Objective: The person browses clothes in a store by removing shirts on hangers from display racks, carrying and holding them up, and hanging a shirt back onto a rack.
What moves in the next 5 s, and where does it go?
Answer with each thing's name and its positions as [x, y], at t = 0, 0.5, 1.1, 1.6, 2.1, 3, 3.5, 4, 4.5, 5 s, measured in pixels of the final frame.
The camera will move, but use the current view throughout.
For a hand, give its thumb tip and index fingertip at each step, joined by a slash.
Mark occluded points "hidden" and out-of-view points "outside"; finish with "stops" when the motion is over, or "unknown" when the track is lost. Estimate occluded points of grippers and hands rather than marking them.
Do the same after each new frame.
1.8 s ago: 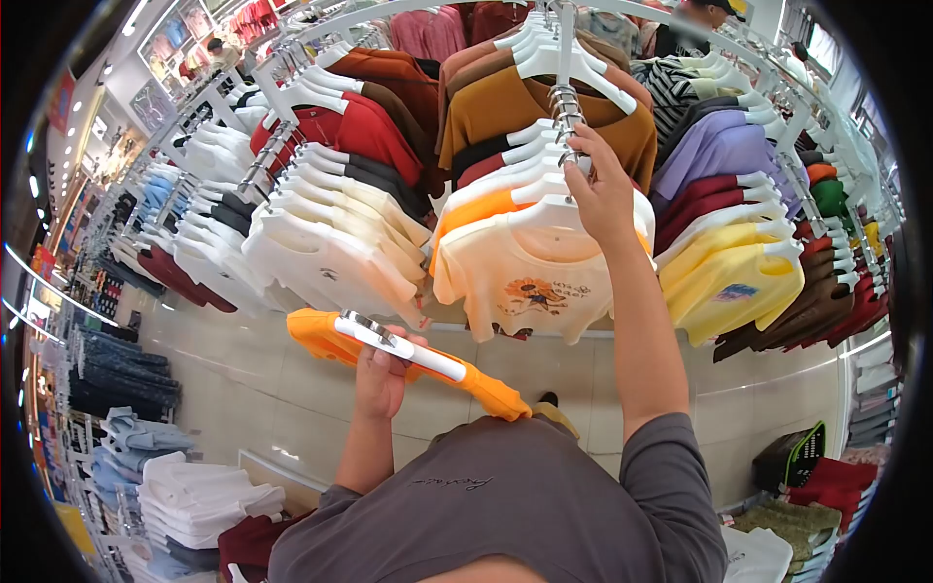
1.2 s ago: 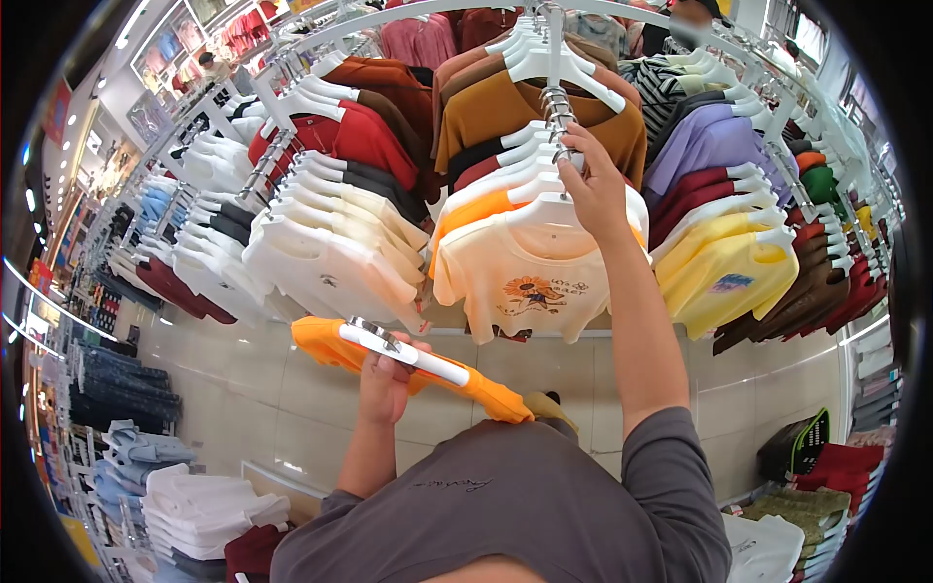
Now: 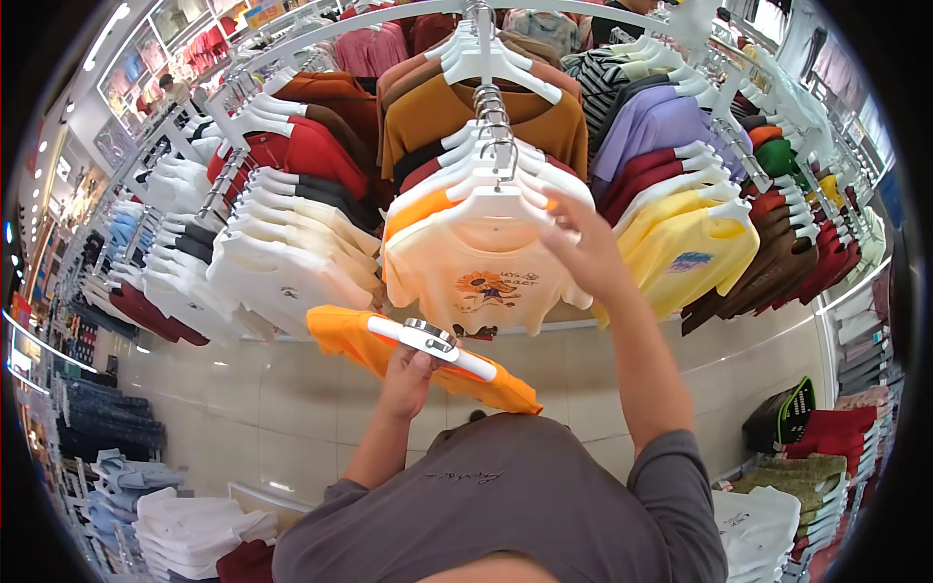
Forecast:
orange shirt on white hanger: [426, 357] [505, 345] [581, 351] [640, 369] [678, 386] [693, 335] [675, 252] [664, 254] [679, 259] [695, 268]
yellow printed shirt on white hanger: [685, 262] [685, 262] [685, 262] [685, 262] [685, 262] [685, 262] [685, 262] [685, 262] [689, 253] [706, 255]
left hand: [421, 354]/[436, 332] [512, 355]/[524, 337] [591, 355]/[599, 347] [642, 362]/[653, 360] [684, 385]/[686, 384] [708, 348]/[704, 344] [703, 274]/[701, 267] [691, 264]/[696, 252] [704, 266]/[704, 256] [716, 277]/[715, 264]
right hand: [543, 235]/[548, 194] [549, 368]/[535, 338] [631, 360]/[618, 338] [690, 372]/[679, 362] [727, 390]/[715, 377] [735, 334]/[723, 325] [716, 256]/[707, 251] [755, 220]/[732, 215] [753, 214]/[729, 216] [773, 226]/[755, 218]

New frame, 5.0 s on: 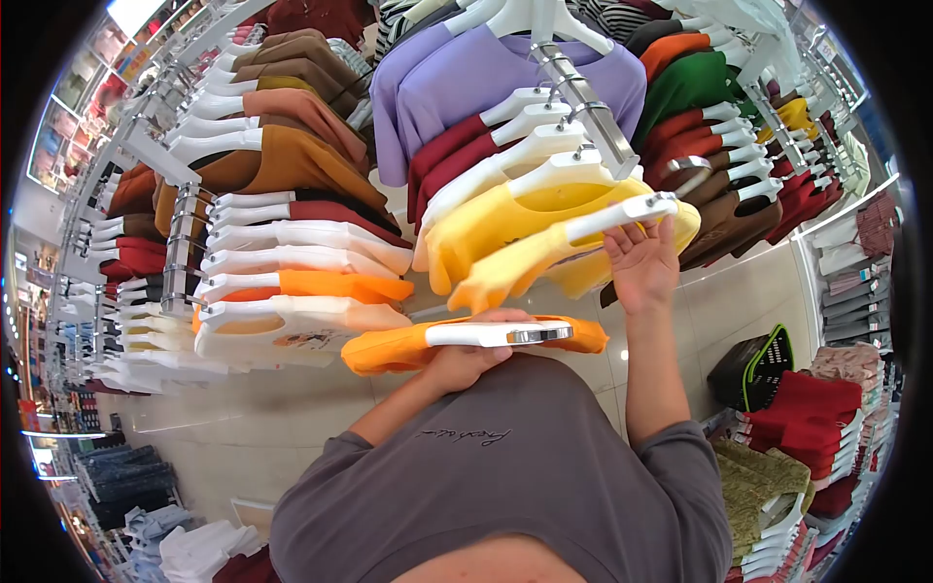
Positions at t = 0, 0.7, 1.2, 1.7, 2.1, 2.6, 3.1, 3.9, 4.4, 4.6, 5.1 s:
orange shirt on white hanger: [474, 337] [514, 309] [546, 265] [543, 250] [549, 255] stops
yellow printed shirt on white hanger: [576, 248] [698, 337] [729, 410] [709, 398] [712, 371] [705, 374] stops
left hand: [509, 350]/[522, 319] [545, 303]/[562, 286] [589, 209]/[598, 207] [574, 211]/[587, 213] [585, 216]/[583, 187] [648, 156]/[636, 143] [637, 159]/[631, 146] [646, 160]/[634, 148] [637, 155]/[635, 147] stops
right hand: [670, 220]/[634, 206] [807, 363]/[801, 340] [816, 430]/[814, 410] [812, 412]/[809, 392] [810, 393]/[804, 373] [805, 388]/[798, 368] [801, 387]/[793, 368] [797, 387]/[790, 369] unknown

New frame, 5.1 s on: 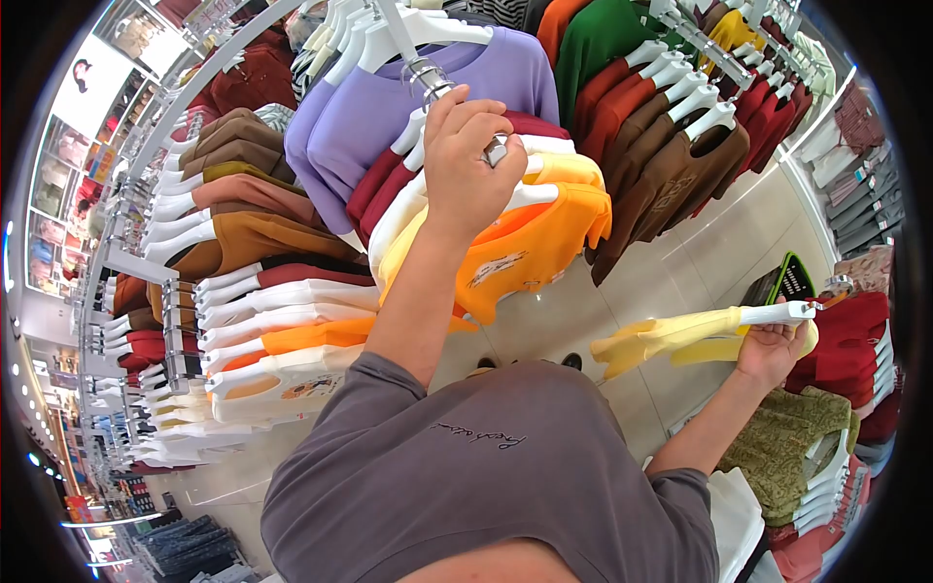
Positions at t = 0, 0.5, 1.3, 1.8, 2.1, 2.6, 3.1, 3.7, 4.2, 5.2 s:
yellow printed shirt on white hanger: [703, 337] [696, 334] [705, 304] [716, 286] [726, 292] [740, 298] [715, 246] [703, 196] [761, 184] [759, 206]
left hand: [511, 142]/[506, 133] [511, 141]/[508, 132] [505, 140]/[507, 127] [501, 137]/[505, 130] [503, 135]/[506, 127] [498, 133]/[500, 123] [482, 138]/[477, 112] [558, 141]/[525, 114] [746, 207]/[738, 191] [748, 209]/[735, 205]
right hand: [805, 325]/[793, 306] [797, 322]/[785, 306] [774, 287]/[759, 273] [767, 271]/[751, 260] [773, 280]/[760, 267] [789, 285]/[777, 274] [774, 218]/[751, 215] [760, 165]/[740, 170] [777, 174]/[762, 174] [769, 203]/[769, 186]

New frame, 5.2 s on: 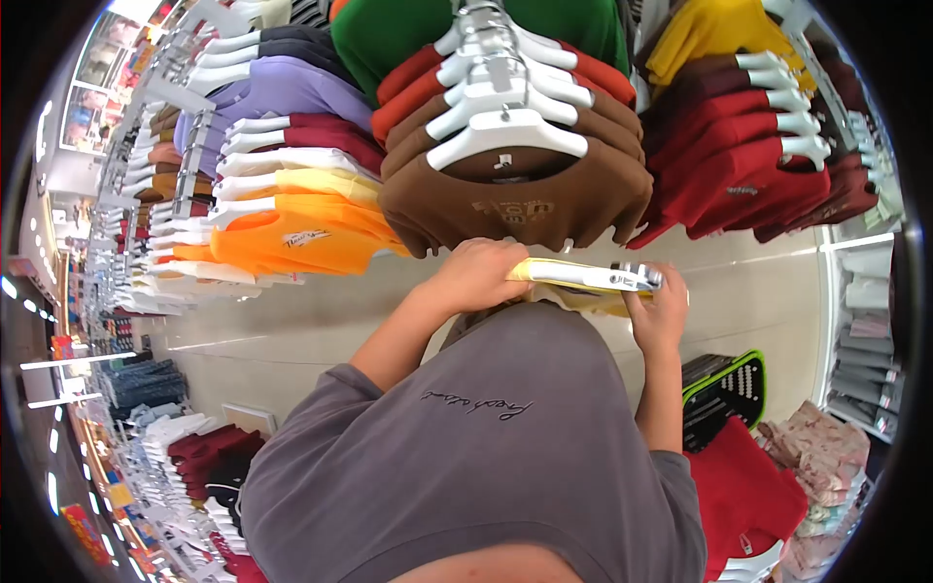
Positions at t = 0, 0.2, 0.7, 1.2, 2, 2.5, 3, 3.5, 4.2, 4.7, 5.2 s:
yellow printed shirt on white hanger: [583, 287] [569, 271] [582, 234] [641, 261] [624, 251] [539, 203] [515, 196] [520, 201] [531, 201] stops
brown printed shirt on white hanger: [513, 201] [513, 201] [526, 179] [532, 189] [456, 271] [409, 347] [429, 356] [441, 337] [482, 328] [529, 313] [596, 313]
left hand: [532, 283]/[519, 268] [509, 270]/[498, 251] [452, 170]/[441, 140] [474, 162]/[452, 159] [411, 302]/[411, 296] [396, 355]/[400, 350] [418, 362]/[422, 356] [432, 358]/[433, 354] [468, 361]/[466, 354] [528, 343]/[523, 332] [614, 339]/[615, 327]
right hand: [629, 291]/[643, 267] [627, 259]/[641, 239] [669, 238]/[689, 225] [743, 275]/[767, 266] [720, 220]/[736, 200] [600, 138]/[613, 112] [567, 157]/[573, 128] [618, 186]/[636, 141] [596, 318]/[602, 295] [606, 339]/[612, 313] [651, 351]/[673, 324]

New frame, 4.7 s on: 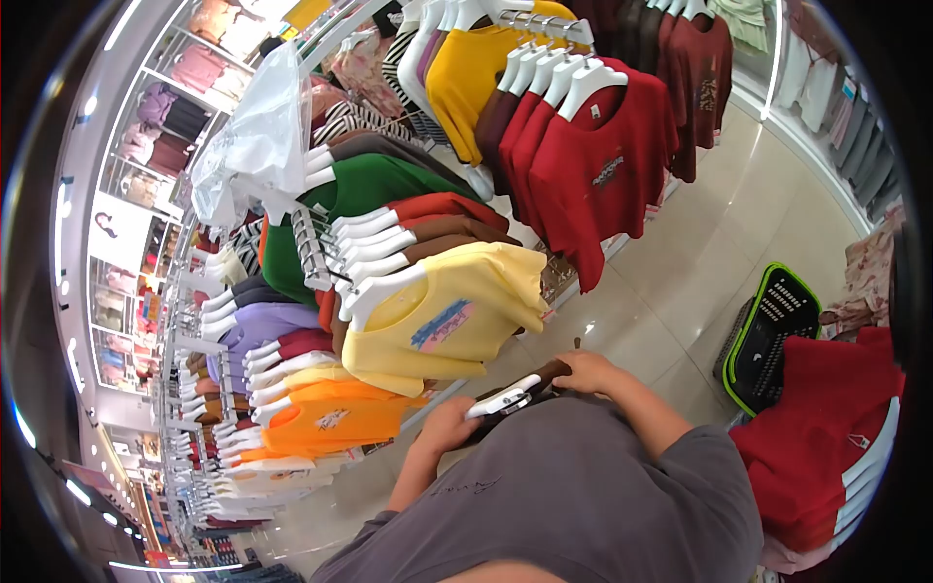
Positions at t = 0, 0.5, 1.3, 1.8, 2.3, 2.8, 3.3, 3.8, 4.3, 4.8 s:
brown printed shirt on white hanger: [510, 398] [562, 364] [626, 242] [647, 170] [668, 177] [680, 167] [639, 164] [604, 171] [602, 166] [559, 221]
red printed shirt on white hanger: [602, 168] [602, 168] [602, 168] [602, 168] [609, 140] [615, 163] [600, 351] [601, 410] [602, 412] [586, 400]
left hand: [478, 420]/[475, 414] [534, 380]/[535, 370] [562, 232]/[563, 224] [587, 136]/[580, 115] [596, 86]/[580, 88] [613, 128]/[596, 125] [614, 332]/[602, 333] [618, 412]/[604, 413] [612, 431]/[600, 431] [595, 446]/[591, 446]
right hand: [556, 382]/[558, 358] [603, 365]/[608, 330] [641, 217]/[647, 193] [675, 125]/[674, 100] [714, 97]/[713, 76] [717, 83]/[709, 59] [653, 59]/[644, 40] [624, 80]/[617, 68] [617, 64]/[609, 47] [538, 294]/[524, 290]

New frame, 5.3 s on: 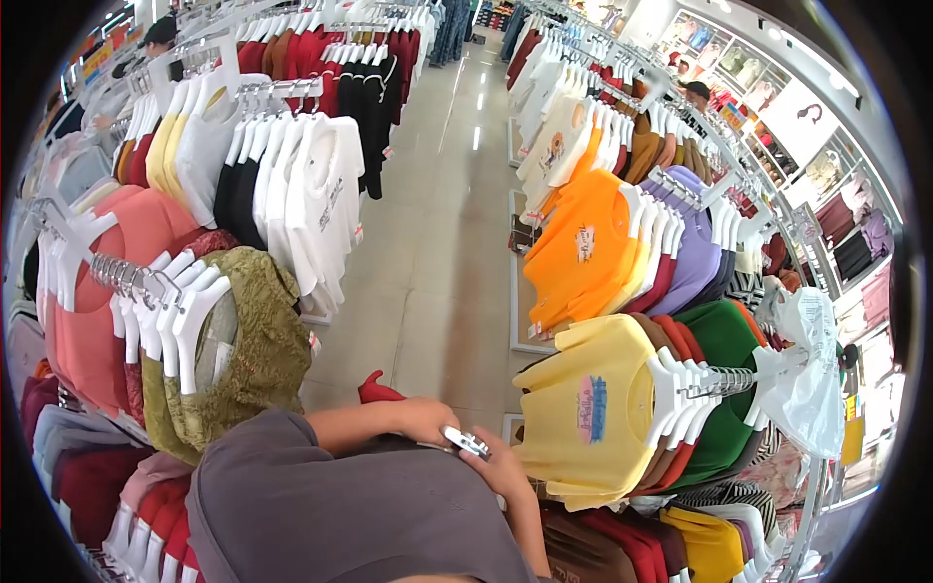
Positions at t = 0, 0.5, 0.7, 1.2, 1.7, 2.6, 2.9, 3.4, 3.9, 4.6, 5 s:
red printed shirt on white hanger: [408, 411] [423, 409] [415, 401] [421, 386] [410, 320] [373, 262] [372, 218] [412, 183] [433, 152] [421, 135] [435, 112]
left hand: [446, 441]/[448, 438] [500, 457]/[503, 448] [527, 454]/[538, 443] [560, 414]/[551, 397] [525, 292]/[527, 304] [477, 182]/[470, 199] [489, 140]/[483, 153] [514, 128]/[510, 137] [507, 93]/[499, 103] [488, 71]/[484, 77] [500, 60]/[497, 65]
right hand: [465, 453]/[479, 430] [503, 459]/[507, 451] [520, 455]/[512, 443] [528, 422]/[518, 418] [484, 322]/[486, 323] [442, 225]/[437, 229] [455, 178]/[445, 185] [489, 149]/[478, 153] [487, 112]/[481, 113] [469, 102]/[464, 106] [485, 78]/[481, 84]

